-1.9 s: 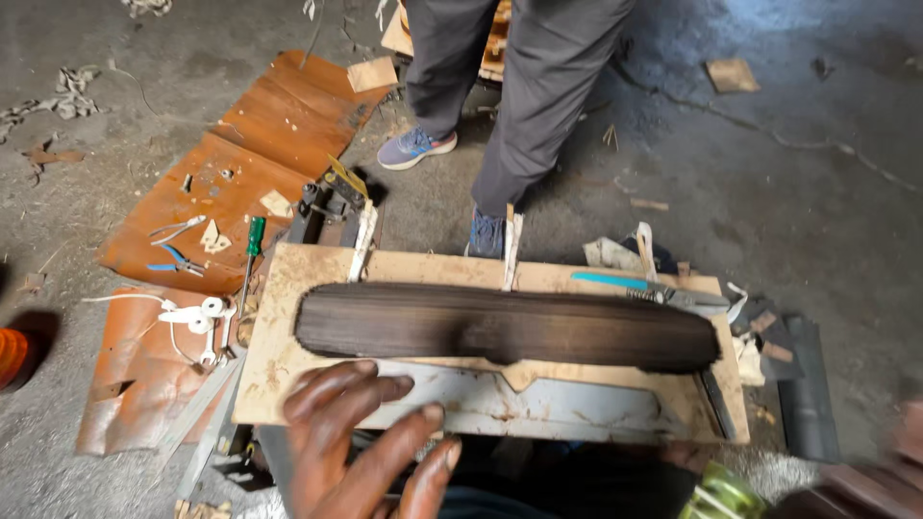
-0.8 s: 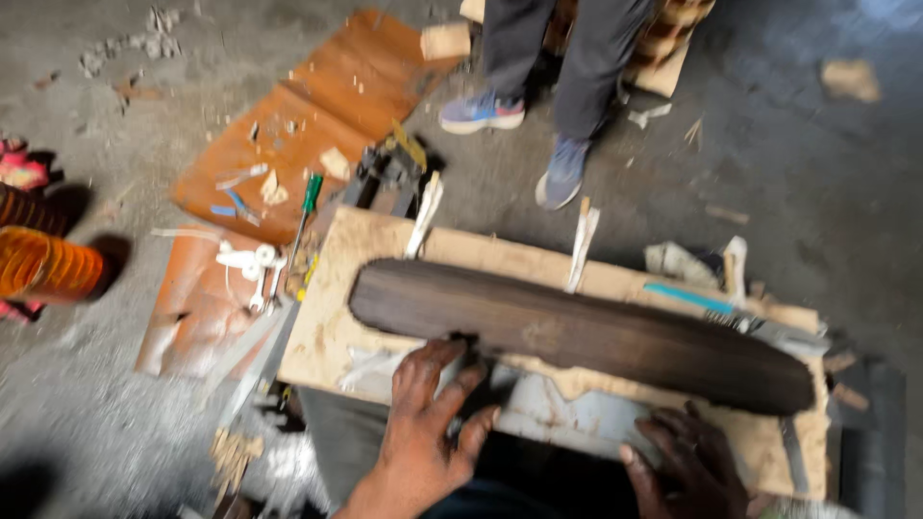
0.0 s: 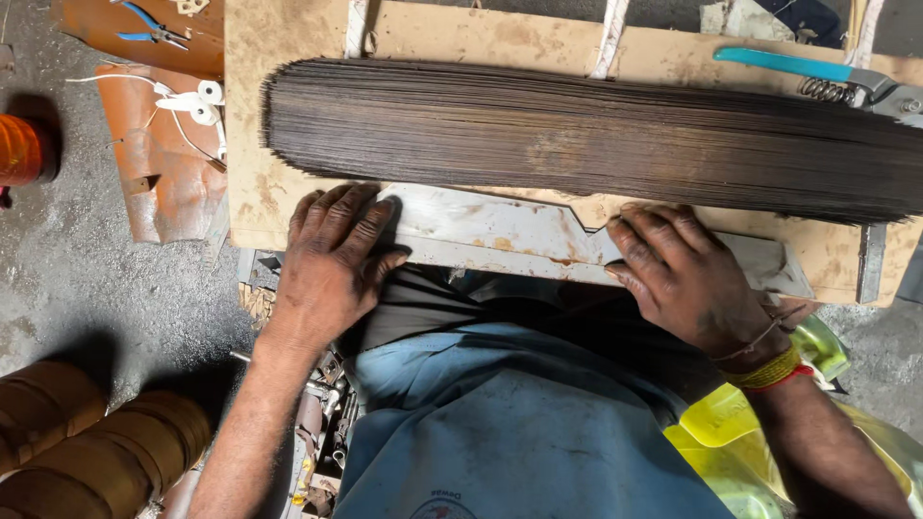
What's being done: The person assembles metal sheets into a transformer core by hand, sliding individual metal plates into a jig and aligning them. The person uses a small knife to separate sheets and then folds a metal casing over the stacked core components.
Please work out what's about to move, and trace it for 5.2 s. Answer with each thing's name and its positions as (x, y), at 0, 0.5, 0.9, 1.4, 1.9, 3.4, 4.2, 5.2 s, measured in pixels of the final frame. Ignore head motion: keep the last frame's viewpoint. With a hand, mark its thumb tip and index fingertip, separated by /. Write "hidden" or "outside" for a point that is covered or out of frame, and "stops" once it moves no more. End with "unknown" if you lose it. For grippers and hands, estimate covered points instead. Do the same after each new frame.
thin notched steel sheet: (570, 248) (467, 211) (476, 235) (424, 243) (290, 170) (459, 205) (529, 191) (543, 180)
left hand: (403, 258)/(388, 201) (290, 216)/(277, 197) (328, 227)/(295, 199) (327, 242)/(296, 216) (270, 174)/(189, 148) (264, 178)/(256, 172) (301, 160)/(258, 132) (462, 220)/(433, 170)
right hand: (614, 274)/(610, 227) (642, 227)/(631, 227) (627, 244)/(625, 234) (397, 245)/(384, 230) (367, 189)/(361, 170) (597, 222)/(619, 223) (663, 211)/(690, 210) (610, 192)/(640, 194)

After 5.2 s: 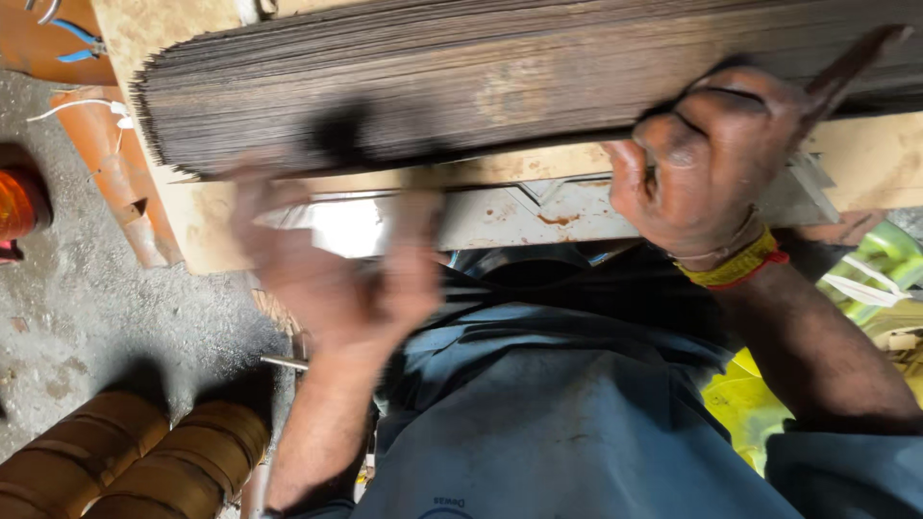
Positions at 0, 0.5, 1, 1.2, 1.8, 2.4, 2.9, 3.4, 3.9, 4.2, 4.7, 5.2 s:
small knife with dark handle: hidden outside outside (865, 251) (747, 149) (717, 150) (824, 160) outside stops
thin notched steel sheet: (519, 147) (598, 142) (595, 123) (594, 126) (586, 127) (586, 122) (575, 134) (533, 146) (517, 148) (509, 149) (513, 144) hidden
left hand: (420, 221)/(365, 168) (545, 136)/(559, 138) (559, 128)/(571, 123) (556, 141)/(568, 128) (552, 138)/(570, 124) (553, 141)/(568, 120) (553, 153)/(551, 155) (310, 167)/(297, 168) (330, 173)/(307, 178) (341, 169)/(319, 172) (350, 162)/(323, 168) (319, 176)/(315, 160)
right hand: (612, 143)/(651, 140) outside (857, 215)/(879, 199) (792, 240)/(809, 220) (751, 168)/(754, 149) (737, 203)/(728, 184) (738, 194)/(738, 186) (733, 157)/(740, 165) (722, 154)/(705, 148) (718, 143)/(702, 142) (706, 150)/(706, 145) (756, 165)/(779, 147)

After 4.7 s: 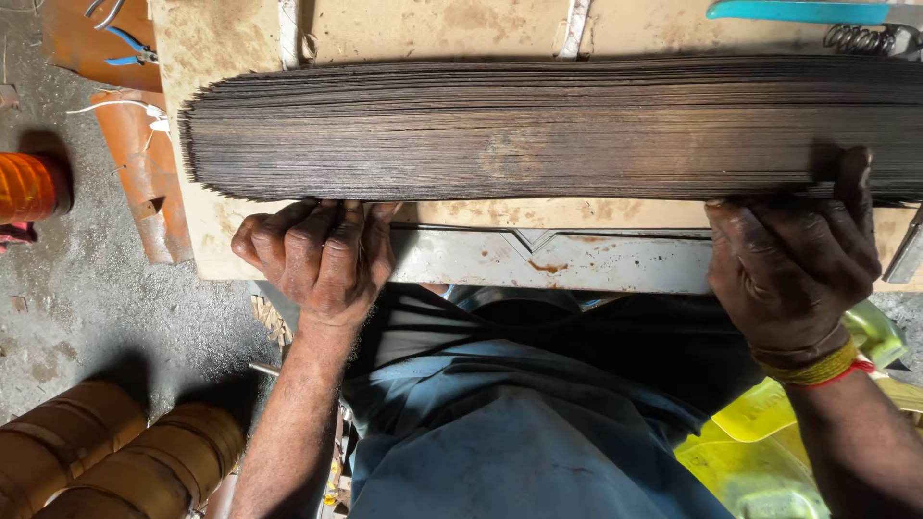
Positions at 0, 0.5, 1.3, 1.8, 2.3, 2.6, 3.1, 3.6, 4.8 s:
thin notched steel sheet: (534, 265) (534, 265) (534, 265) (534, 265) (534, 265) (534, 265) (534, 265) (547, 258) (693, 197)
left hand: (387, 205)/(364, 211) (358, 216)/(358, 204) (313, 243)/(323, 220) (370, 263)/(362, 226) (472, 191)/(453, 122) (481, 310)/(481, 240) (492, 303)/(518, 249) (500, 292)/(532, 223) (781, 237)/(845, 196)
right hand: (713, 211)/(712, 208) (761, 226)/(781, 213) (772, 248)/(816, 205) (713, 254)/(812, 188) (665, 269)/(801, 204) (587, 333)/(623, 266) (559, 290)/(561, 229) (564, 282)/(565, 229) outside

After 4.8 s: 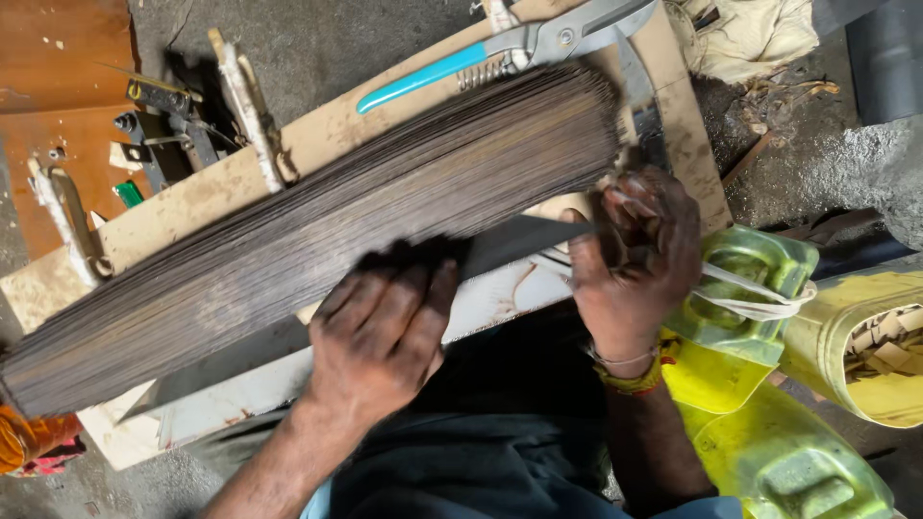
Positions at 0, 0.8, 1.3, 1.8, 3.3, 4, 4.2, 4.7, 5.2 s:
thin notched steel sheet: (346, 306) (354, 265) (389, 262) (336, 281) (320, 298) (320, 308) (330, 302) hidden hidden
thin notched steel sheet: (296, 368) (296, 368) (296, 368) (296, 368) (296, 368) (296, 368) (296, 368) (296, 368) (318, 394)
left hand: (433, 311)/(449, 266) (435, 264)/(451, 224) (502, 238)/(521, 193) (438, 253)/(431, 223) (260, 320)/(258, 325) (272, 337)/(267, 362) (263, 342)/(269, 360) (258, 353)/(236, 359) (319, 416)/(286, 396)
right hand: (583, 218)/(646, 183) (585, 191)/(615, 173) (586, 189)/(614, 162) (608, 221)/(634, 217) (560, 225)/(560, 223) (489, 255)/(489, 255) (522, 257)/(523, 250) (476, 280)/(470, 263) (374, 395)/(326, 367)

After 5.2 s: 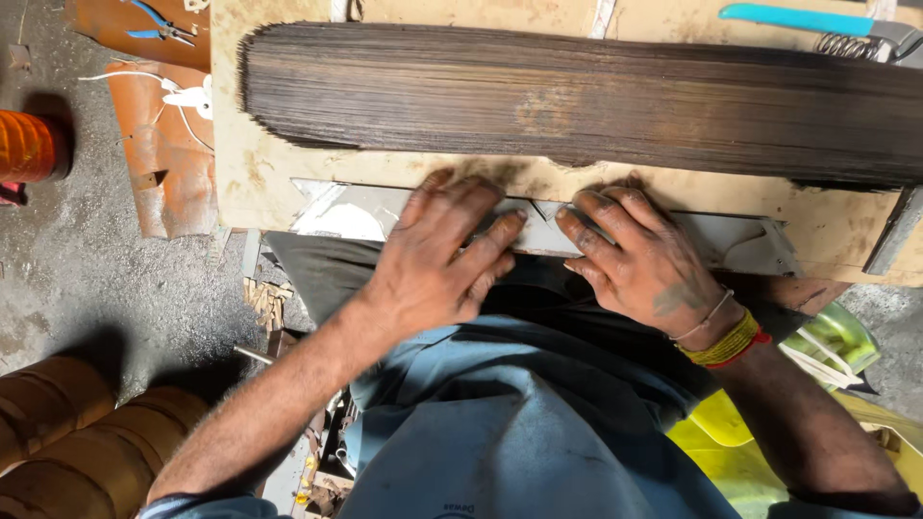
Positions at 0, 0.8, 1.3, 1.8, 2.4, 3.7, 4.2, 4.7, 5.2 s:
thin notched steel sheet: (545, 235) (539, 258) (556, 319) (546, 246) (449, 207) (268, 157) (257, 158) (477, 192) (507, 176)
left hand: (507, 261)/(520, 221) (477, 256)/(488, 241) (484, 307)/(509, 326) (473, 265)/(483, 205) (279, 231)/(262, 210) (265, 190)/(175, 152) (260, 187)/(204, 144) (249, 160)/(233, 151) (248, 158)/(215, 154)
right hand: (571, 266)/(557, 215) (577, 269)/(573, 259) (607, 323)/(608, 323) (574, 265)/(570, 229) (576, 211)/(550, 195) (291, 173)/(278, 154) (247, 177)/(247, 158) (588, 205)/(615, 196) (640, 196)/(665, 185)

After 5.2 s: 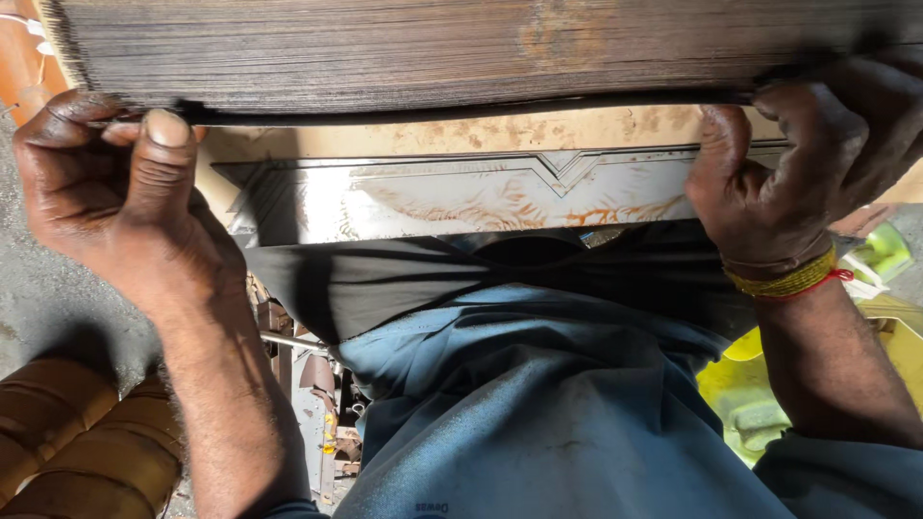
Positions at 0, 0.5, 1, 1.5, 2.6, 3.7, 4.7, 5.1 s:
rust-streaked notched steel sheet: (555, 203) (555, 203) (555, 203) (555, 203) (555, 203) (486, 191) (488, 100) (481, 77)
left hand: (172, 130)/(121, 129) (187, 122)/(132, 130) (206, 118)/(69, 123) (321, 131)/(340, 139) (325, 127)/(338, 117) (433, 235)/(427, 154) (441, 192)/(418, 135) (438, 172)/(416, 117)
right hand: (721, 113)/(766, 94) (698, 112)/(738, 111) (755, 112)/(763, 81) (771, 109)/(751, 108) (773, 98)/(787, 142) (618, 224)/(623, 158) (860, 118)/outside (820, 141)/(843, 119)

